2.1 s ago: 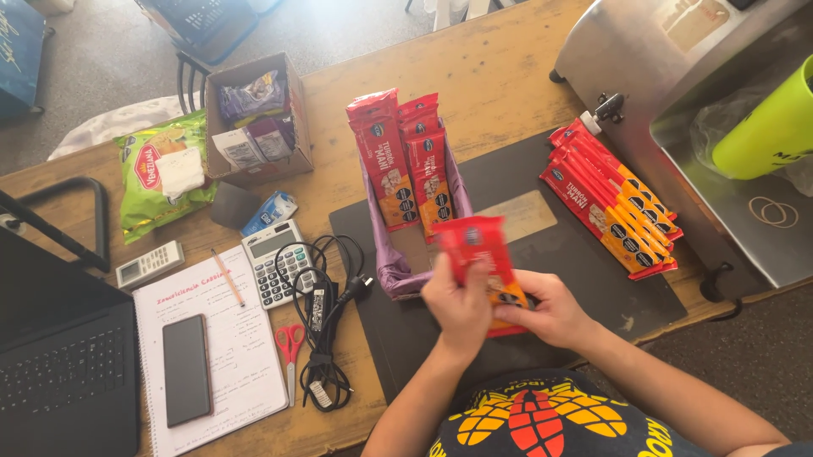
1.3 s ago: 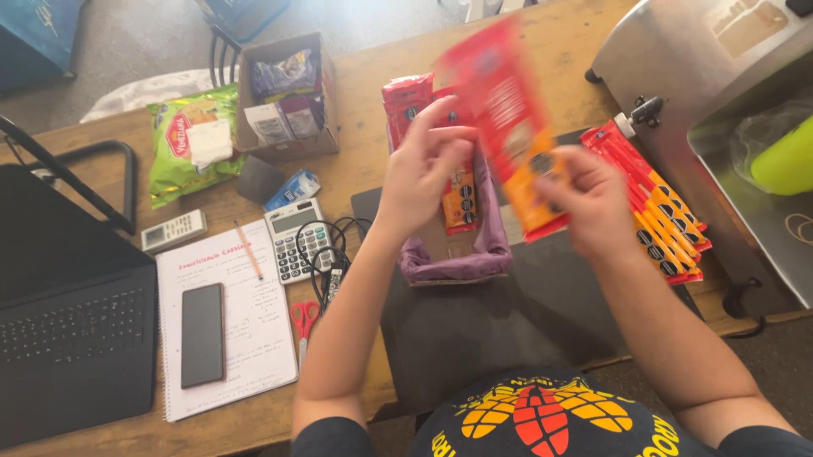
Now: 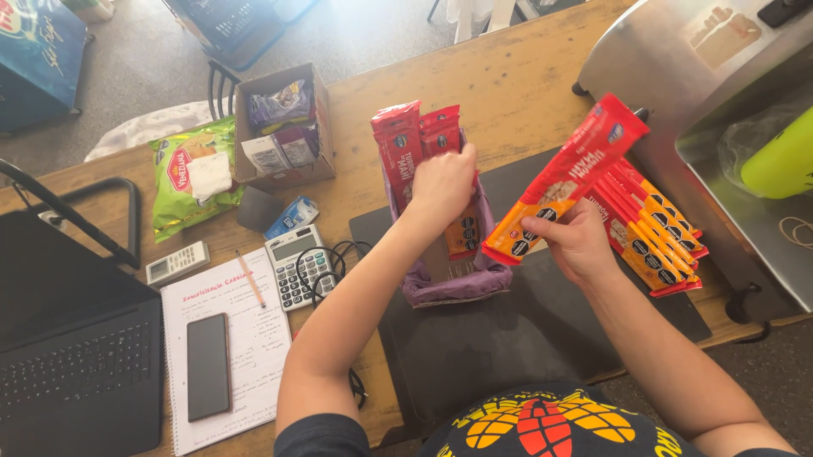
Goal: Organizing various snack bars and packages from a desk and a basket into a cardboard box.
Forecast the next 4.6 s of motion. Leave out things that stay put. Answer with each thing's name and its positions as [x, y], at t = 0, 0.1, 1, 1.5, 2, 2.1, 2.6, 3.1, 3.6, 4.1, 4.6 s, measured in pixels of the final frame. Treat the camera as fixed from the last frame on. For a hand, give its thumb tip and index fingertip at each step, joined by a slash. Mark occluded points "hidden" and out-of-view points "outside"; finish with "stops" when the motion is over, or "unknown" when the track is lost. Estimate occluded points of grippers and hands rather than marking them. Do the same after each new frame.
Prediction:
red and orange turrón bar: [567, 180] [566, 182] [564, 254] [566, 256] [560, 186] [569, 166] [577, 132] [518, 94] [454, 211] [451, 193] [452, 209]
red and orange turrón bar: [462, 213] [461, 213] [460, 224] [471, 232] [397, 160] [404, 162] [441, 192] [439, 193] hidden hidden hidden
red and orange turrón bar: [639, 251] [639, 251] [639, 251] [639, 251] [639, 251] [639, 251] [639, 251] [639, 251] [639, 251] [639, 251] [609, 221]
left hand: [464, 181]/[462, 163] [467, 191]/[462, 164] [396, 195]/[429, 195] [401, 210]/[443, 204] [414, 157]/[394, 133] [420, 150]/[409, 141] [443, 173]/[435, 149] [428, 157]/[432, 154] [421, 166]/[419, 160] [467, 266]/[461, 257] [500, 300]/[498, 268]
right hand: [524, 222]/[533, 187] [528, 216]/[533, 189] [526, 272]/[518, 253] [533, 272]/[528, 257] [524, 206]/[521, 177] [536, 193]/[534, 172] [600, 178]/[578, 140] [527, 163]/[521, 119] [451, 198]/[447, 182] [492, 131]/[492, 101] [618, 222]/[634, 213]

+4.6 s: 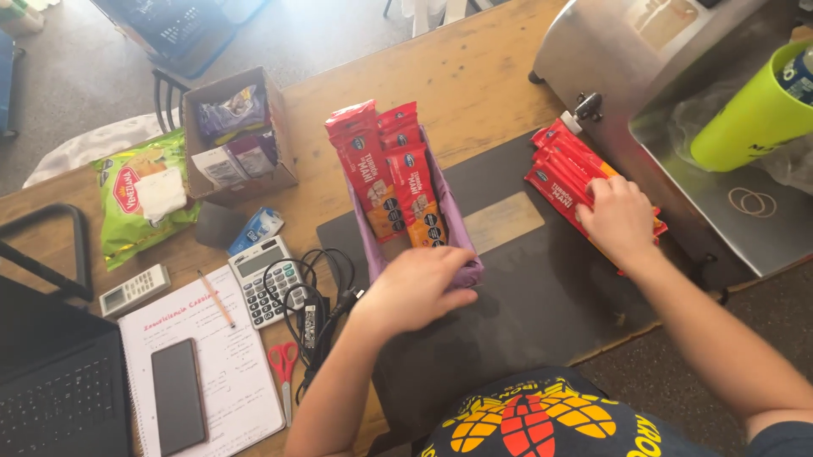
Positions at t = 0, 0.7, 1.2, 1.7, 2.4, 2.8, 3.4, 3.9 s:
red and orange turrón bar: [572, 206] [548, 213] [459, 249] [349, 225] [368, 191] stops
red and orange turrón bar: hidden hidden [556, 265] [556, 265] [569, 199] [578, 200] [460, 302] [444, 286]
left hand: [473, 295]/[469, 263] [491, 318]/[480, 272] [468, 304]/[460, 275] [373, 303]/[367, 296] [371, 306]/[373, 301] [388, 295]/[391, 291] [440, 253]/[426, 225] [418, 232]/[411, 222]
right hand: [583, 204]/[596, 194] [553, 205]/[550, 191] [468, 219]/[468, 194] [371, 202]/[369, 184] [555, 176]/[564, 163] [568, 222]/[589, 206] [463, 265]/[456, 262] [488, 264]/[467, 269]

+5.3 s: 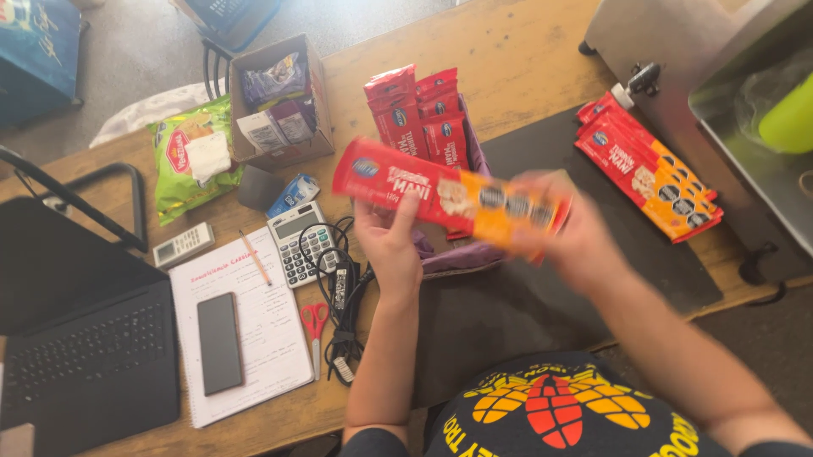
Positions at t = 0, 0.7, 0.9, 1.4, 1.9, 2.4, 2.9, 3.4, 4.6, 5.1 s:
red and orange turrón bar: [451, 198] [526, 188] [521, 141] [398, 149] [407, 165] [416, 180] [416, 167] [416, 167] [416, 167] hidden
red and orange turrón bar: [643, 180] [643, 180] [643, 180] [643, 180] [643, 180] [643, 180] [636, 161] [612, 167] [370, 146] [416, 182]
left hand: [406, 194]/[382, 178] [520, 292]/[499, 240] [476, 255]/[436, 210] [398, 127]/[378, 89] [396, 147]/[397, 113] [387, 141]/[400, 123] [414, 162]/[398, 130] [508, 241]/[489, 198] [400, 146]/[372, 124] [421, 178]/[402, 165]
right hand: [522, 226]/[520, 182] [502, 103]/[493, 85] [553, 78]/[584, 33] [599, 198]/[619, 159] [653, 203]/[676, 177] [642, 215]/[658, 185] [644, 214]/[677, 186] [620, 193]/[628, 191] [564, 244]/[548, 239] [560, 252]/[546, 249]

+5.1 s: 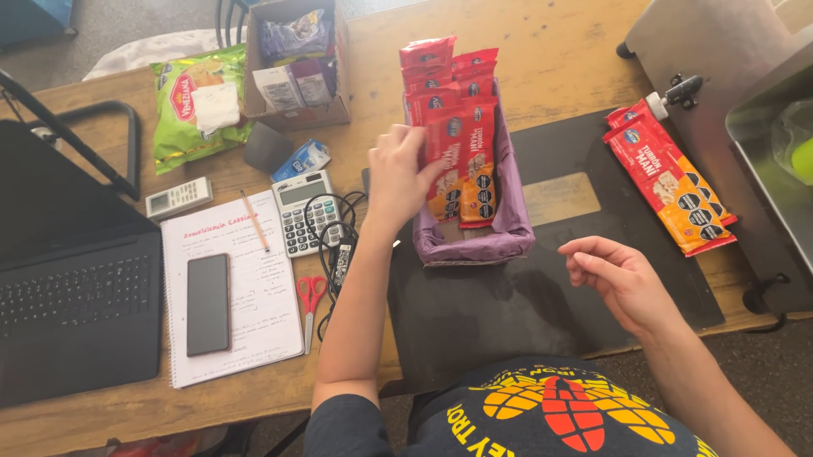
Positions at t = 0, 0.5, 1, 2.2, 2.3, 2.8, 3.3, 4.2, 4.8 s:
red and orange turrón bar: [668, 184] [662, 164] [658, 166] [507, 188] [488, 150] [451, 172] [439, 161] [446, 161] [446, 161]
red and orange turrón bar: hidden hidden hidden [684, 164] [684, 164] [684, 164] [665, 155] [593, 217] [597, 161]
left hand: [444, 161]/[426, 145] [429, 161]/[409, 145] [431, 221]/[416, 198] [478, 124]/[476, 111] [454, 103]/[448, 82] [455, 152]/[449, 133] [430, 138]/[427, 104] [581, 287]/[567, 217] [514, 243]/[519, 205]
right hand: [577, 258]/[562, 253] [665, 206]/[684, 192] [658, 215]/[686, 203] [575, 253]/[551, 252] [597, 240]/[565, 243] [590, 248]/[563, 247] [653, 182]/[686, 161] [606, 202]/[591, 202] [593, 184]/[603, 153]

